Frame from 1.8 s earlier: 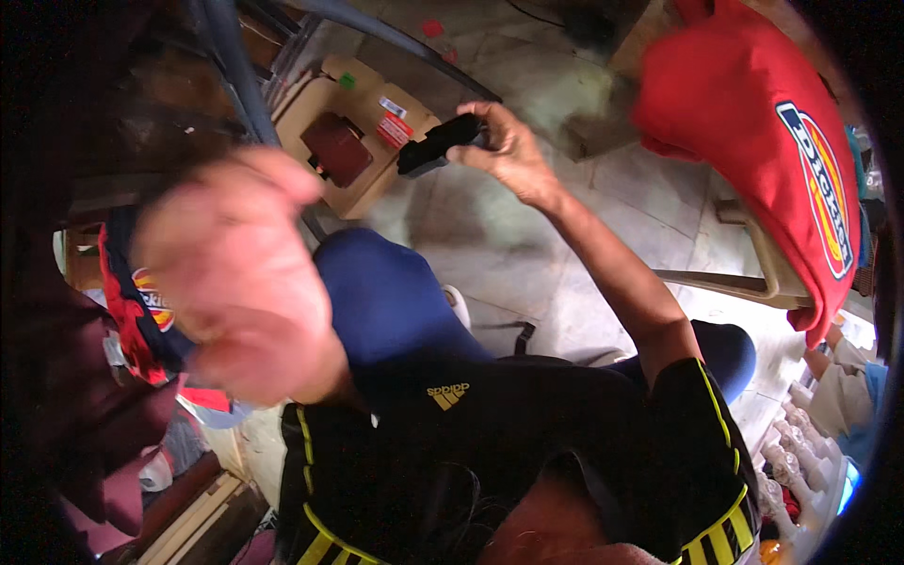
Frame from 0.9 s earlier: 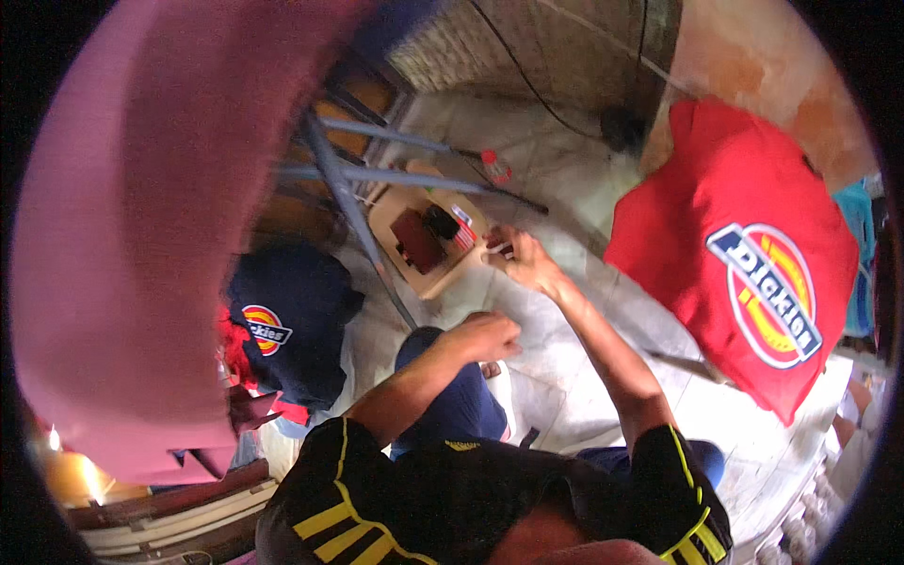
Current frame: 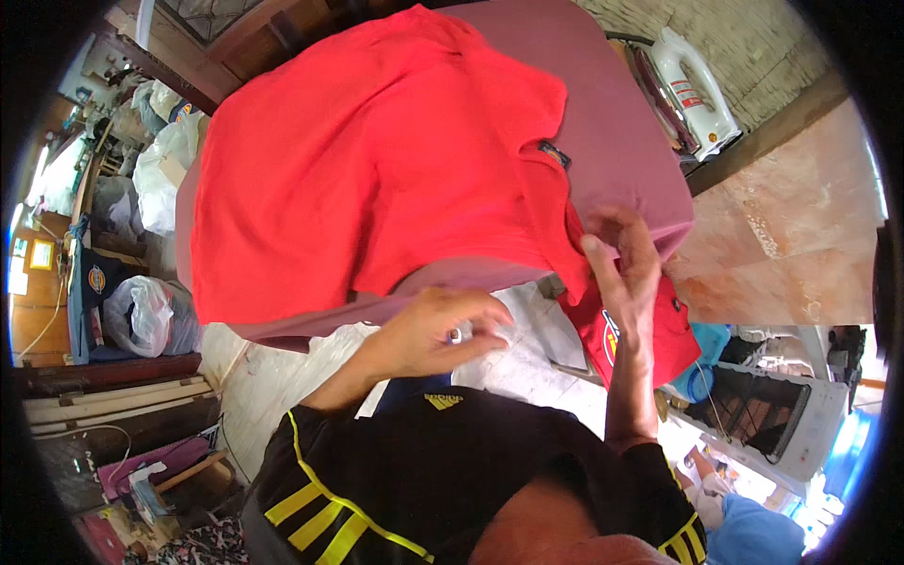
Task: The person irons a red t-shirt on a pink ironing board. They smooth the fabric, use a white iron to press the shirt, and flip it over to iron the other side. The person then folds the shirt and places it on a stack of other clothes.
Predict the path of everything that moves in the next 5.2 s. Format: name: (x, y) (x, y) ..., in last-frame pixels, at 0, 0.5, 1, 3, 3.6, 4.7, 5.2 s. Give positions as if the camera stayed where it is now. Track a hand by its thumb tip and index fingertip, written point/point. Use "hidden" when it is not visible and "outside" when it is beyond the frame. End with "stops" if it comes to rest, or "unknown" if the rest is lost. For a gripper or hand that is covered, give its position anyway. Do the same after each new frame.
red sleeveless Dickies t-shirt: (388, 162) (356, 178) (341, 201) (217, 3) (255, 209) (244, 191) (147, 219)
left hand: (496, 349)/(501, 330) (382, 240)/(369, 221) (198, 316)/(202, 319) unknown
right hand: (586, 238)/(597, 217) (575, 118)/(593, 107) (393, 98)/(388, 61) unknown

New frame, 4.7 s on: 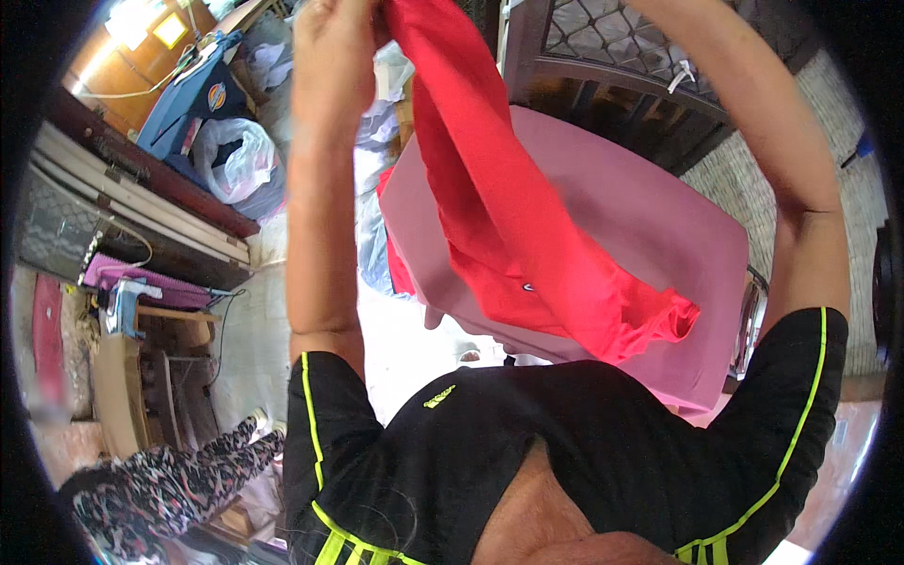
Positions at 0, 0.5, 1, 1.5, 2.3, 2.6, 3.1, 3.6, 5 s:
red sleeveless Dickies t-shirt: (508, 205) (537, 214) (385, 393) (359, 403) (272, 312) (304, 294) (280, 310) (270, 319) (209, 339)

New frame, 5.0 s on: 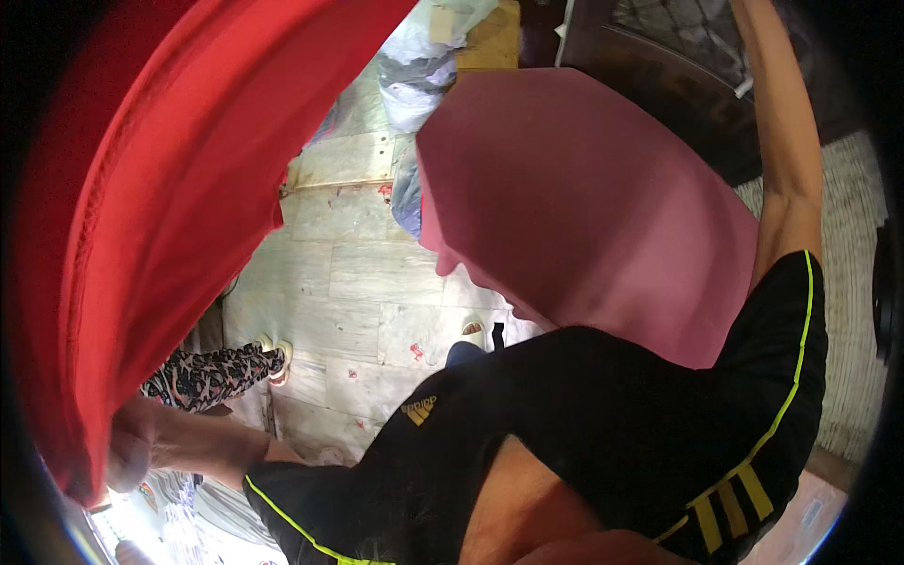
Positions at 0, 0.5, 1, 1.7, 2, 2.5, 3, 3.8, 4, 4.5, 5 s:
red sleeveless Dickies t-shirt: (177, 169) (606, 204) (682, 263) (659, 249) (641, 245) (626, 235) (648, 240) (624, 247) (630, 228) (625, 207) (615, 181)
left hand: (71, 432)/(40, 393) (665, 343)/(676, 335) (676, 398)/(716, 372) (699, 400)/(734, 362) (619, 318)/(630, 275) (555, 263)/(540, 240) (547, 254)/(541, 228) (534, 259)/(533, 247) (543, 263)/(540, 251) (459, 149)/(457, 129) (451, 123)/(440, 122)

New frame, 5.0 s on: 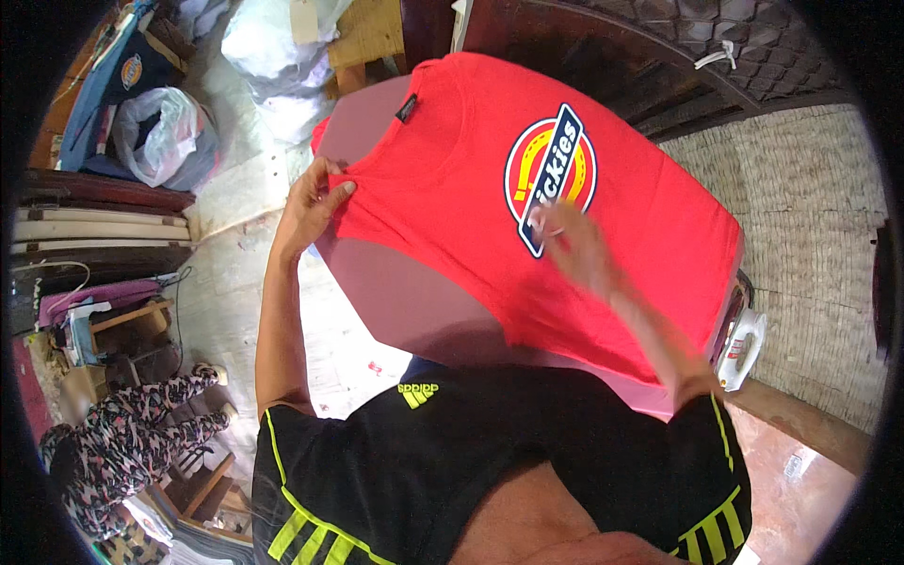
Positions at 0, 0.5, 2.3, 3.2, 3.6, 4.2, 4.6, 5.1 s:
red sleeveless Dickies t-shirt: (572, 226) (563, 236) (611, 285) (589, 263) (585, 261) (576, 256) (613, 250) (615, 270)
left hand: (357, 182)/(343, 183) (353, 183)/(343, 158) (504, 329)/(509, 318) (516, 331)/(513, 322) (382, 211)/(348, 197) (372, 198)/(350, 172) (537, 253)/(536, 197) (663, 328)/(689, 286)
right hand: (538, 230)/(534, 212) (495, 90)/(499, 83) (668, 357)/(682, 353) (680, 354)/(701, 345) (638, 316)/(655, 293) (631, 317)/(650, 292) (652, 303)/(669, 285) (706, 239)/(727, 231)

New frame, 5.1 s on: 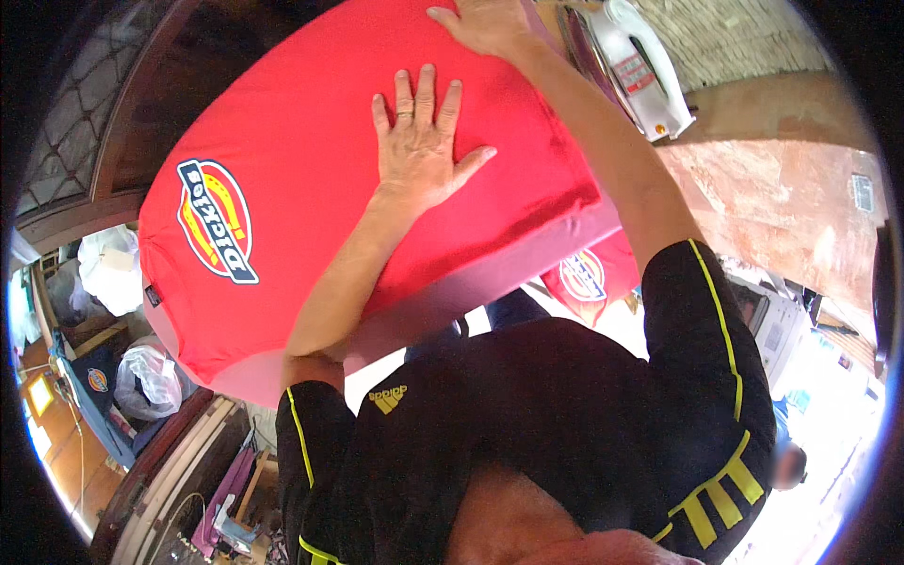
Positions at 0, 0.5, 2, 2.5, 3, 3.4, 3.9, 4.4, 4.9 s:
red sleeveless Dickies t-shirt: (360, 177) (367, 174) (326, 220) (337, 197) (350, 182) (349, 208) (347, 188) (308, 208) (305, 226)
white clothes iron: (631, 71) (631, 71) (432, 76) (548, 139) outside (549, 109) (499, 87) (317, 102) (287, 139)
left hand: (486, 150)/(451, 83) (556, 246)/(564, 199) (472, 241)/(431, 205) (484, 227)/(469, 179) (497, 246)/(497, 201) (487, 231)/(469, 183) (484, 231)/(452, 195) (421, 252)/(378, 231) (299, 285)/(255, 280)
right hand: (433, 15)/outside (591, 104)/(602, 63) (380, 36)/(398, 19) (536, 98)/(558, 88) outside (530, 59)/(544, 40) (465, 54)/(490, 44) (240, 91)/(276, 58) (225, 125)/(262, 94)

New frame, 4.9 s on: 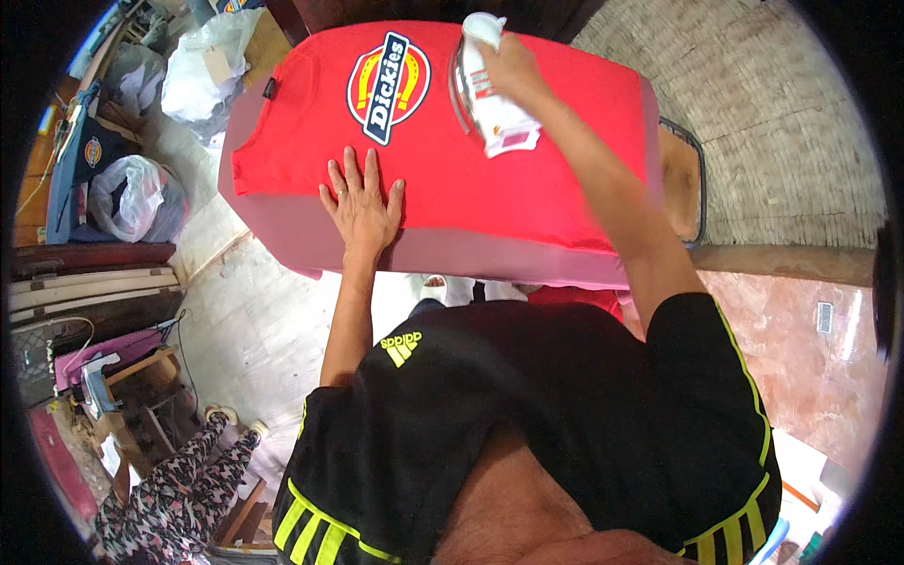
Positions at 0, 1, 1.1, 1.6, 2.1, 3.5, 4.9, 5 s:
red sleeveless Dickies t-shirt: (445, 148) (460, 213) (467, 221) (438, 201) (477, 220) (372, 145) (346, 142) (346, 142)
white clothes iron: (490, 88) (483, 172) (471, 177) (518, 184) (426, 205) (389, 217) (256, 181) (262, 182)
left hand: (399, 183)/(368, 151) (399, 225)/(374, 234) (397, 224)/(376, 234) (390, 233)/(377, 235) (369, 238)/(365, 235) (239, 164)/(238, 171) (216, 200)/(217, 202) (213, 201)/(215, 201)
right hand: (472, 41)/(495, 50) (489, 162)/(495, 141) (474, 167)/(486, 145) (535, 177)/(534, 157) (441, 199)/(430, 171) (388, 209)/(414, 195) (235, 173)/(255, 152) (246, 179)/(261, 156)

